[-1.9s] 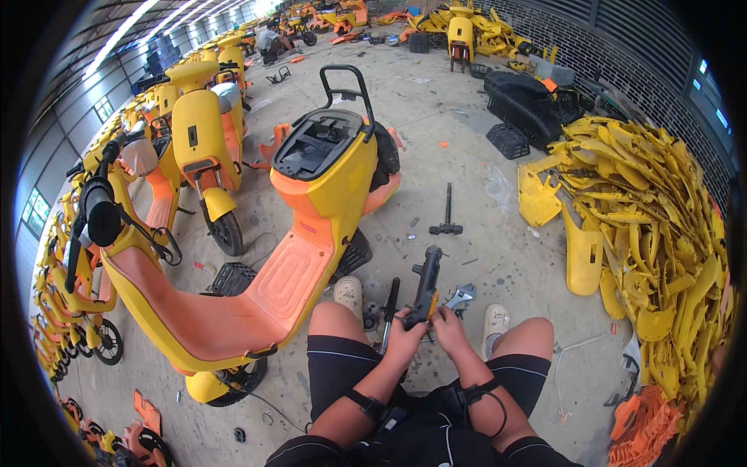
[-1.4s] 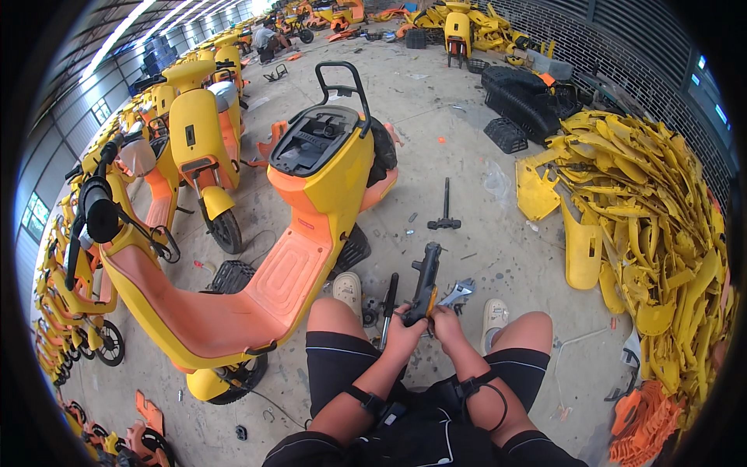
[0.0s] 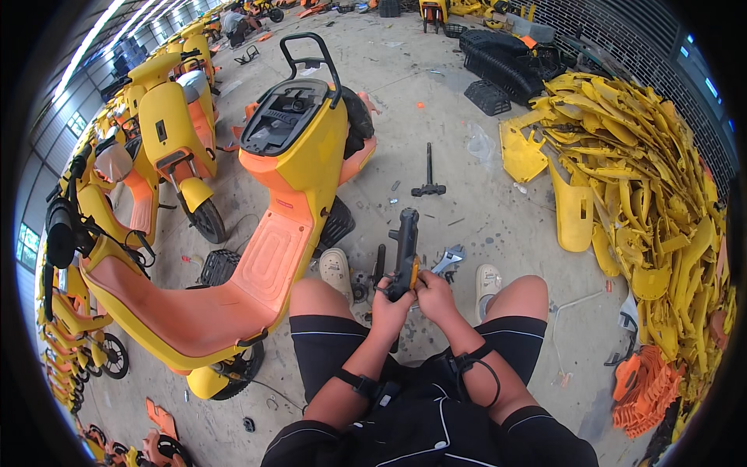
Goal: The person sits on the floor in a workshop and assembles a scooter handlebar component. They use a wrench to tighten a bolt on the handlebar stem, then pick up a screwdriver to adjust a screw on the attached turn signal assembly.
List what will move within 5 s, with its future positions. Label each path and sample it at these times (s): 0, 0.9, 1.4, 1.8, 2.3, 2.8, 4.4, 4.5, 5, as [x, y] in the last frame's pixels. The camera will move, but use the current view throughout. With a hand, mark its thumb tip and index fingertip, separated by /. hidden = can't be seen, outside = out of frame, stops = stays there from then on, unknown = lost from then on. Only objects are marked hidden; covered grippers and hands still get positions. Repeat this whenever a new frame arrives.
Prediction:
black fork shock absorber with amber reflector: [405, 257] [404, 257] [411, 257] [412, 258] [419, 272] [370, 212] [350, 229] [351, 229] [356, 226]
left hand: [414, 291]/[402, 276] [412, 290]/[403, 276] [412, 292]/[401, 274] [414, 294]/[402, 276] [412, 303]/[405, 280] [383, 234]/[375, 224] [357, 236]/[353, 239] [358, 236]/[353, 240] [363, 234]/[358, 240]
right hand: [417, 279]/[416, 281] [418, 280]/[419, 277] [421, 280]/[418, 278] [420, 284]/[422, 284] [423, 282]/[416, 298] [440, 253]/[434, 241] [424, 277]/[432, 275] [422, 276]/[432, 273] [419, 283]/[424, 284]

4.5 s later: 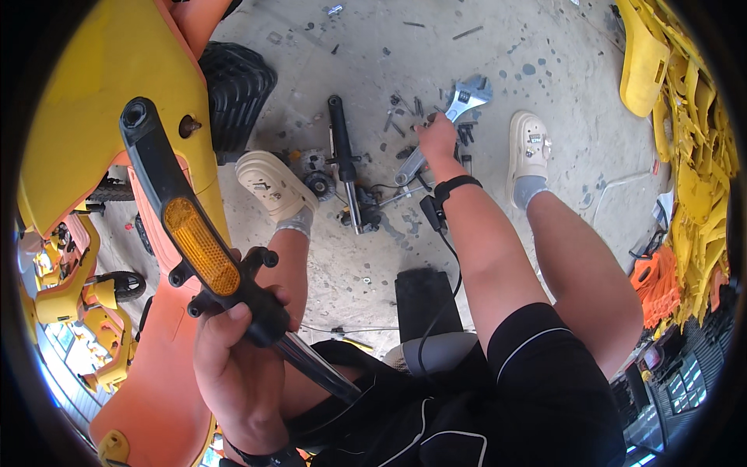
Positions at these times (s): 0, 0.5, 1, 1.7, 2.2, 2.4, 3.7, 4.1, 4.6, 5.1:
black fork shock absorber with amber reflector: [211, 257] [218, 244] [238, 241] [269, 243] [263, 235] [262, 227] [194, 205] [220, 236] [282, 234] [290, 200]
small dark hex key: hidden hidden hidden hidden hidden hidden [481, 186] [509, 274] [502, 347] [468, 347]
flat black spanner: [458, 174] [458, 174] [450, 155] [461, 182] stops
left hand: [234, 309]/[238, 256] [241, 302]/[247, 252] [250, 302]/[261, 253] [280, 306]/[289, 259] [271, 297]/[281, 256] [270, 291]/[279, 248] [292, 270]/[262, 202] [373, 303]/[341, 156] [408, 286]/[400, 223] [404, 287]/[390, 258]
right hand: [417, 127]/[432, 120] [413, 144]/[422, 142] [444, 163]/[456, 158] [463, 159]/[475, 164] [479, 126]/[478, 118] [477, 127]/[474, 119] [508, 207]/[469, 162] [537, 302]/[516, 257] [506, 362]/[518, 331] [486, 363]/[500, 338]

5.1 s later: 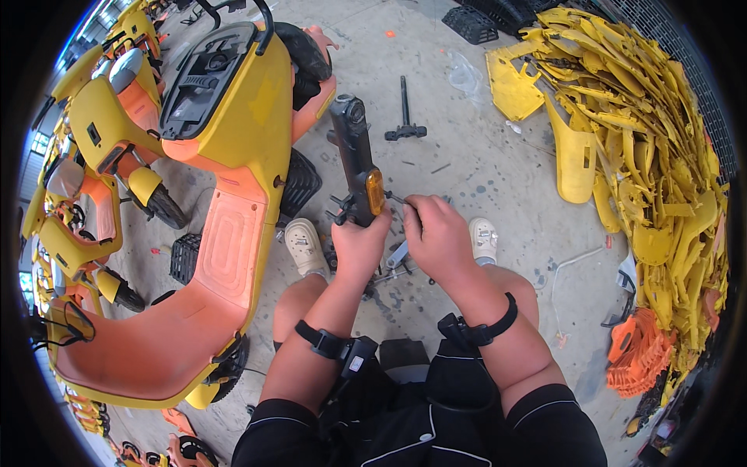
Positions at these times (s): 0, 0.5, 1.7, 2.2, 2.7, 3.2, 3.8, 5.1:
black fork shock absorber with amber reflector: [362, 175] [371, 177] [379, 170] [391, 175] [386, 171] [384, 169] [393, 176] [390, 174]
small dark hex key: [400, 201] [401, 203] [400, 198] [408, 210] [407, 202] [410, 200] stops
left hand: [385, 205]/[382, 208] [389, 212]/[376, 200] [392, 210]/[378, 190] [395, 212]/[380, 189] [394, 210]/[385, 194] [395, 211]/[383, 188] [396, 213]/[383, 189] [397, 212]/[387, 195]

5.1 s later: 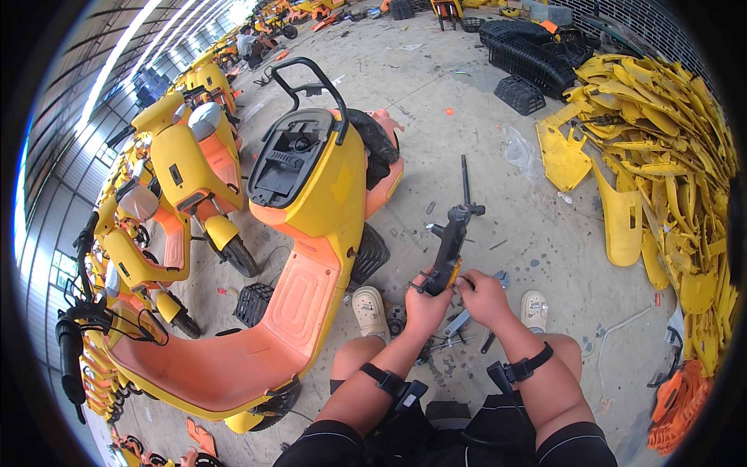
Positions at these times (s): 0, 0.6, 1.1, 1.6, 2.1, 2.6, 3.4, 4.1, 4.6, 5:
black fork shock absorber with amber reflector: [447, 255] [444, 253] [449, 255] [451, 257] [451, 256] [454, 261] [451, 258] [460, 265] [457, 283] [455, 269]

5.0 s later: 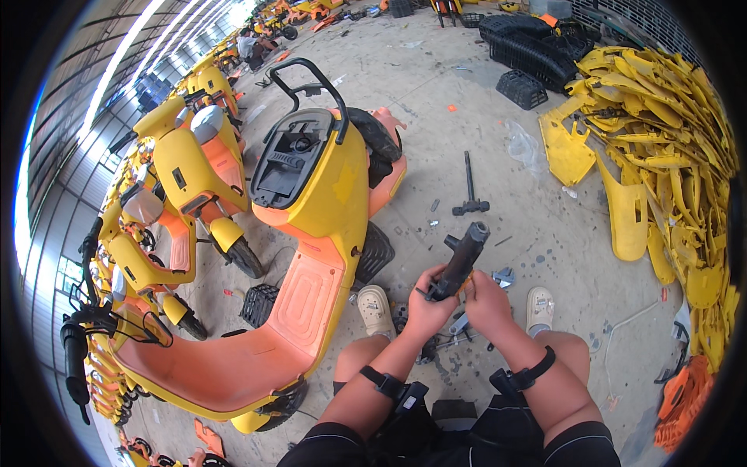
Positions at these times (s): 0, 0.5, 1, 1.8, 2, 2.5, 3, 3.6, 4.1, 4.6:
black fork shock absorber with amber reflector: [459, 266] [459, 263] [452, 267] [450, 265] [457, 267] [458, 265] [450, 255] [458, 258] [461, 282] [448, 253]

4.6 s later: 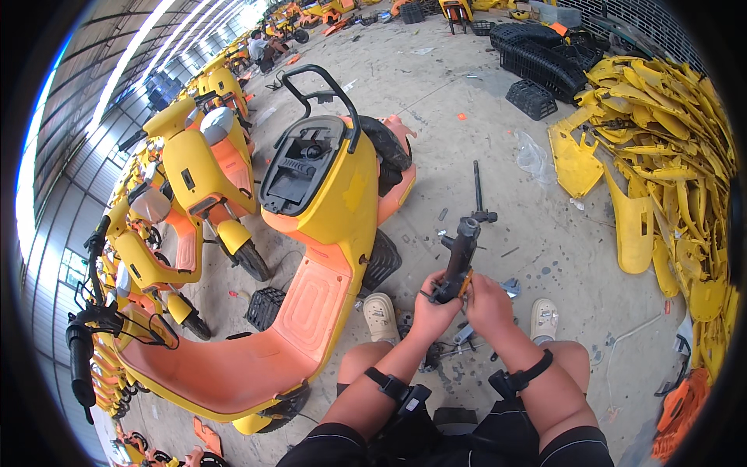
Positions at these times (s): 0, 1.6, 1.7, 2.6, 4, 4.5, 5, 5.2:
small dark hex key: hidden [474, 284] [473, 285] [471, 289] [469, 300] [470, 288] stops
left hand: [463, 297]/[451, 273] [460, 300]/[450, 275] [460, 300]/[449, 275] [459, 301]/[448, 278] [461, 306]/[447, 274] [460, 301]/[456, 287] stops
right hand: [470, 286]/[473, 285] [468, 284]/[471, 291] [467, 284]/[471, 290] [466, 286]/[467, 285] [468, 290]/[463, 301] [464, 290]/[465, 292] stops

